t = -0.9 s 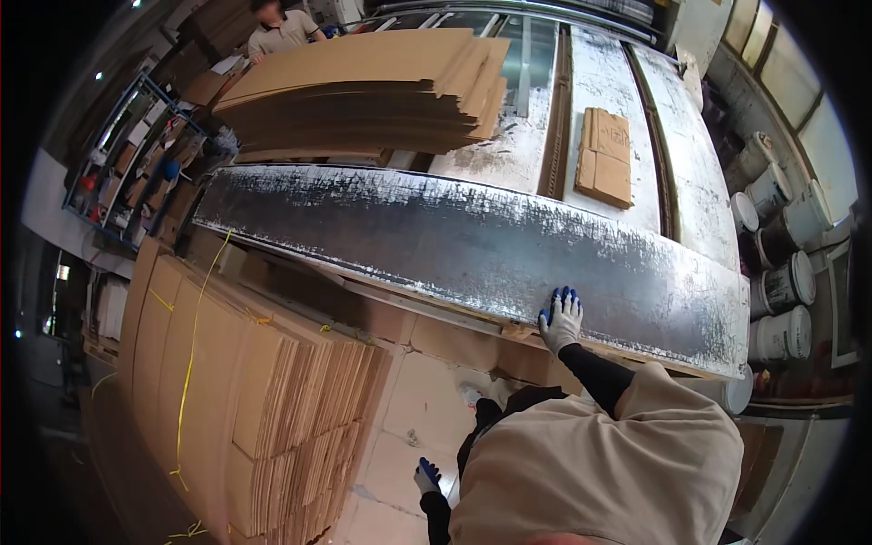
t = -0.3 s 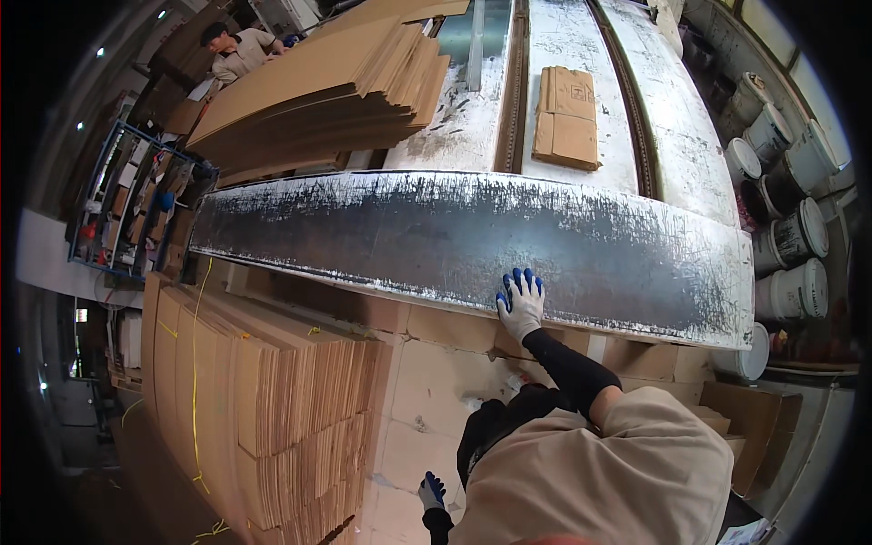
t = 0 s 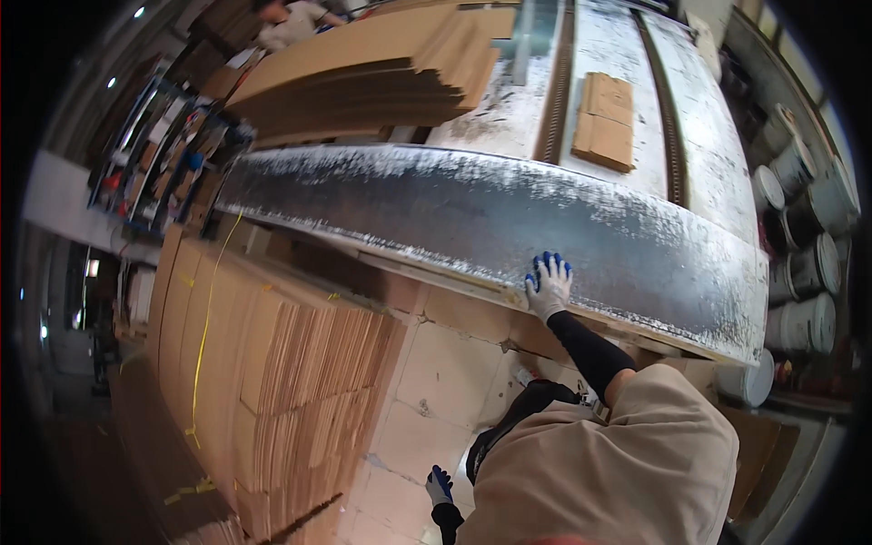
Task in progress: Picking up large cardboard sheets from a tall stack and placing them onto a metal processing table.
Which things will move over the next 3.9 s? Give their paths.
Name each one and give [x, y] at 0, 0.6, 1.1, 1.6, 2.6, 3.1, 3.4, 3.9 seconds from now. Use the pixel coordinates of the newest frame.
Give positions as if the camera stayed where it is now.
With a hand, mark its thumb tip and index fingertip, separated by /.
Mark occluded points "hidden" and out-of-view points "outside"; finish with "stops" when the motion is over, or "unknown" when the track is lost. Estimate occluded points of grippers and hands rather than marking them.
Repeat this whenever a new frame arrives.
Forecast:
left hand: [434, 467]/[437, 468] [480, 523]/[496, 520] outside/[506, 539] outside outside outside outside outside
right hand: [533, 280]/[542, 259] [490, 354]/[489, 348] [407, 449]/[410, 444] [374, 514]/[376, 509] outside outside outside outside

